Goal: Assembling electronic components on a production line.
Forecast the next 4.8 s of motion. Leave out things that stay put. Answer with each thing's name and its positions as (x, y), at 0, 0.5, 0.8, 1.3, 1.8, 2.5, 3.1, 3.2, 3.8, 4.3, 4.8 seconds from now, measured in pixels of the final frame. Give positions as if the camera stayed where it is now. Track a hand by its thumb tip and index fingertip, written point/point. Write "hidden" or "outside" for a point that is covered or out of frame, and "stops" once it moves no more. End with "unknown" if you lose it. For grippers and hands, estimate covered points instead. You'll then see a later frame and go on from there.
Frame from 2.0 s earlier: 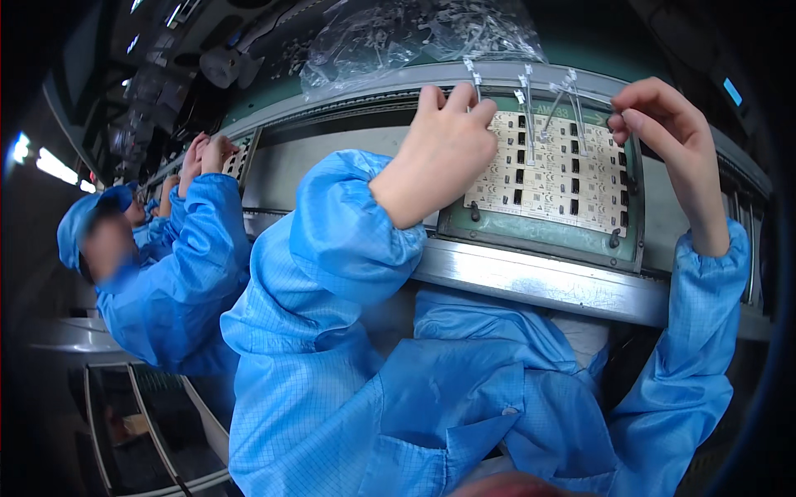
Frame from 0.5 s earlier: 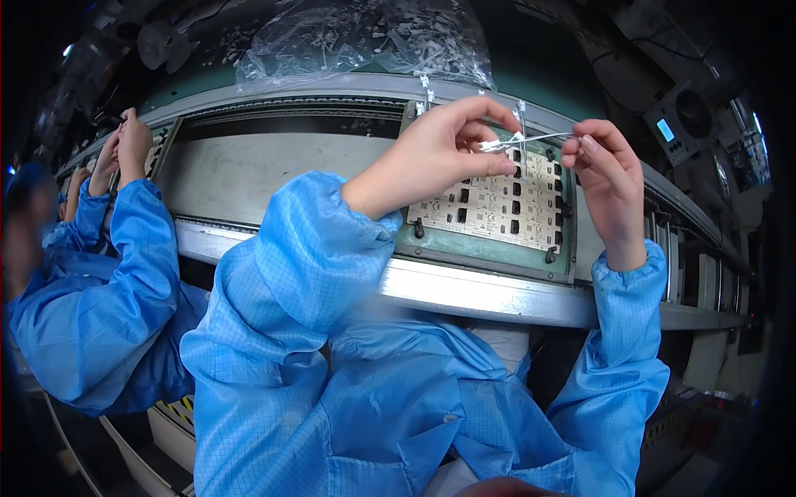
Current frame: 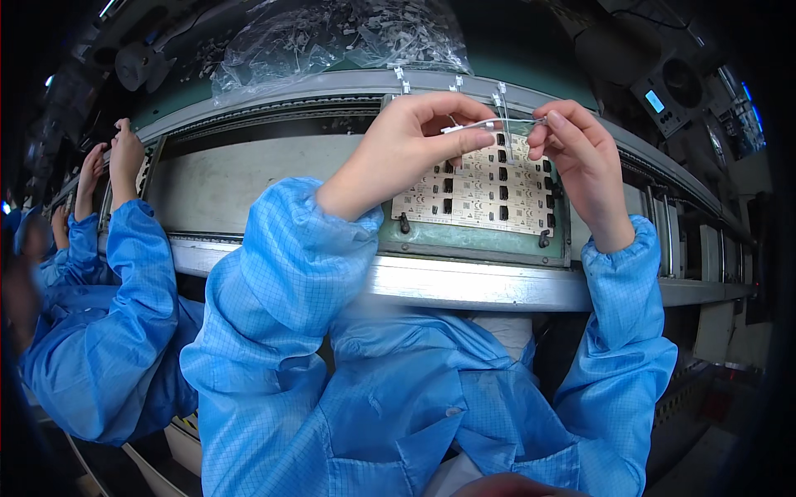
thin grey wire with white connector: (510, 121) (499, 124) (518, 136) (514, 151) (505, 150) (497, 147) (531, 99) (535, 101) (522, 147) (511, 152) (516, 149)
thin grey wire with white connector: (458, 128) (432, 117) (484, 139) (490, 157) (482, 145) (462, 141) (452, 114) (452, 107) (480, 105) (464, 117) (422, 88)
left hand: (489, 141)/(491, 120) (473, 121)/(470, 109) (480, 147)/(483, 129) (485, 167)/(503, 130) (477, 150)/(503, 132) (469, 127)/(479, 119) (445, 94)/(436, 81) (447, 94)/(433, 81) (469, 98)/(463, 78) (451, 117)/(458, 106) (406, 101)/(413, 84)
right hand: (557, 115)/(535, 113) (524, 134)/(516, 155) (545, 117)/(532, 130) (538, 120)/(525, 136) (521, 132)/(515, 156) (528, 134)/(516, 144) (586, 121)/(568, 107) (565, 133)/(557, 120) (531, 185)/(535, 179) (523, 181)/(523, 177) (540, 121)/(524, 119)

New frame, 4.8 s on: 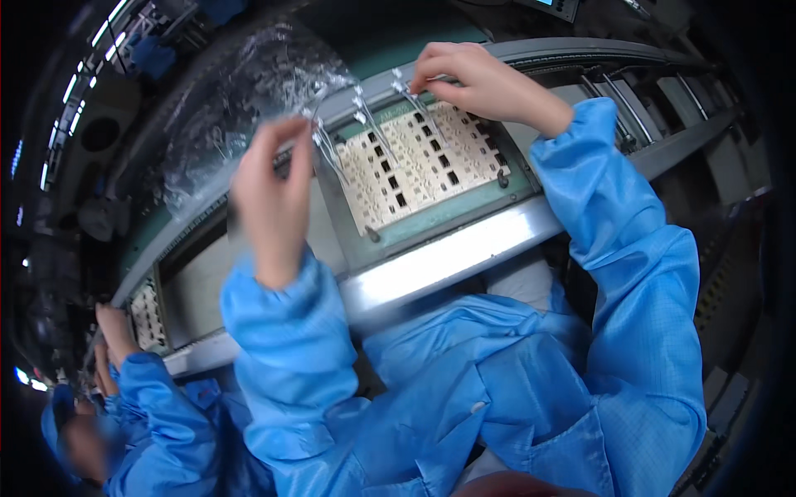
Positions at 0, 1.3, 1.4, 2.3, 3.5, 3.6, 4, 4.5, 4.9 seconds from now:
thin grey wire with white connector: (311, 122) (335, 177) stops
thin grey wire with white connector: hidden hidden hidden hidden hidden hidden hidden (203, 107) (382, 79)
thin grey wire with white connector: hidden hidden hidden hidden hidden hidden hidden (222, 121) (250, 100)
left hand: (305, 140)/(302, 124) (340, 219)/(341, 213) (339, 217)/(339, 212) (333, 178)/(336, 176) (234, 147)/(244, 144) (232, 148)/(242, 145) (229, 139)/(235, 130) (227, 114)/(224, 110) (260, 109)/(260, 93)
right hand: (431, 82)/(420, 90) (439, 71)/(428, 76) (438, 68)/(428, 73) (468, 36)/(452, 33) (262, 118)/(251, 116) (263, 118)/(252, 118) (248, 114)/(238, 122) (187, 103)/(187, 100) (338, 44)/(341, 49)

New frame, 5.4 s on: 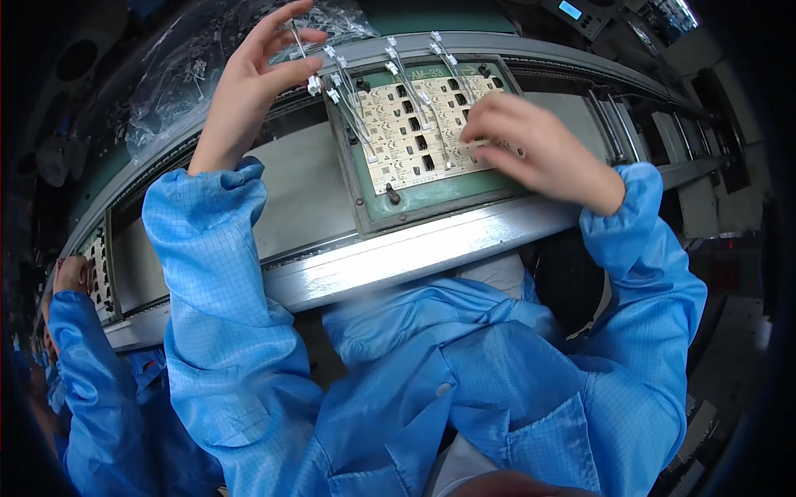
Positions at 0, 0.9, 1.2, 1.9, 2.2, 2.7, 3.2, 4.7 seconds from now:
thin grey wire with white connector: (444, 125) (414, 102) (425, 105) (417, 97) stops
thin grey wire with white connector: (301, 50) hidden hidden (340, 61) (290, 44) (280, 93) (350, 127) (327, 140)
left hand: (315, 58)/(312, 11) (255, 31)/(269, 27) (271, 26)/(280, 22) (311, 36)/(313, 30) (306, 58)/(303, 48) (298, 142)/(301, 127) (357, 170)/(360, 163) (335, 199)/(348, 178)
right hand: (478, 150)/(469, 135) (449, 125)/(444, 118) (454, 138)/(453, 133) (497, 121)/(478, 91) (532, 109)/(532, 71) (417, 8)/outside (289, 41)/(284, 34) (544, 22)/(521, 17)

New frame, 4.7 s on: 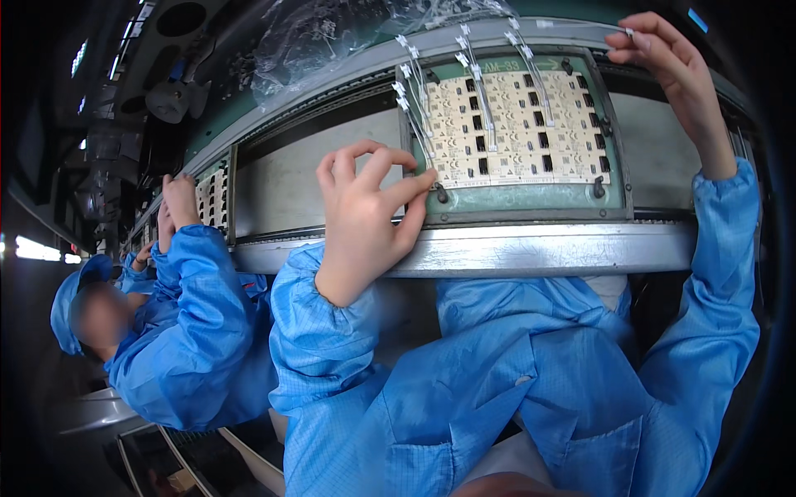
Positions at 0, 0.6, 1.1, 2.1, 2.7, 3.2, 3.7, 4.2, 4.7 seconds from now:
thin grey wire with white connector: (585, 25) (576, 70) (566, 82) (597, 105) (562, 60) (579, 63) (579, 55) (580, 59) (587, 59)
left hand: (412, 193)/(426, 179) (434, 193)/(442, 184) (419, 142)/(418, 137) unknown
right hand: (645, 39)/(623, 29) (621, 88)/(610, 82) (604, 98)/(595, 93) (615, 115)/(606, 108) (628, 82)/(618, 77) (621, 88)/(616, 82) stops

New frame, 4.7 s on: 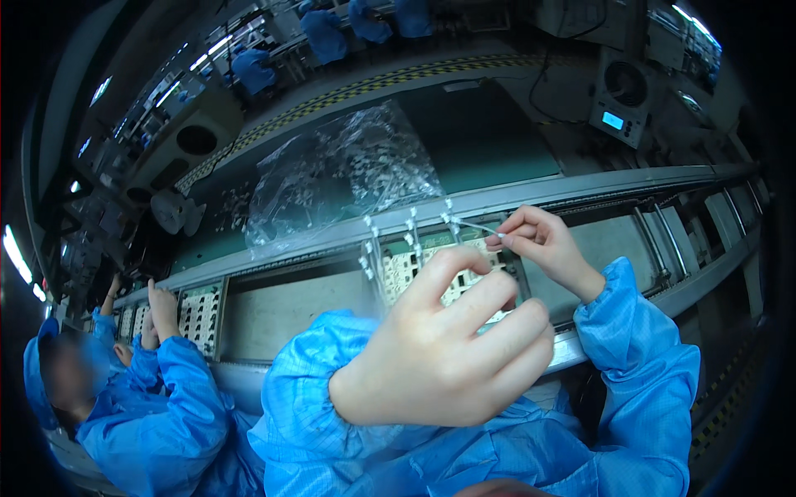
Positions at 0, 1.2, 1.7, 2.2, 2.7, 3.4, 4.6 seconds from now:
left hand: (506, 352)/(523, 336) (498, 357)/(517, 344) (498, 348)/(525, 340) (495, 357)/(514, 341) (513, 358)/(504, 348) (502, 363)/(507, 348) (498, 370)/(505, 355)
right hand: (504, 238)/(502, 233) (493, 243)/(490, 240) (477, 240)/(476, 236) (494, 241)/(491, 238) (505, 238)/(502, 234) (500, 237)/(498, 233) (499, 240)/(496, 235)

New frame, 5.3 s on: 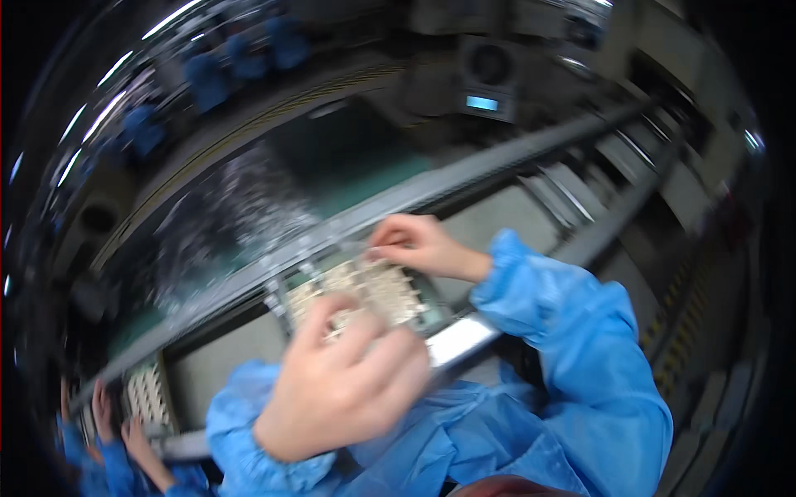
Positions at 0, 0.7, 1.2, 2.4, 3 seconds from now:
left hand: (402, 370)/(409, 354) (412, 366)/(413, 353) (422, 367)/(424, 354) (373, 346)/(349, 351) (376, 345)/(373, 338)
right hand: (377, 254)/(374, 248) (383, 252)/(382, 247) (389, 245)/(387, 242) (396, 239)/(392, 234) (393, 245)/(389, 241)

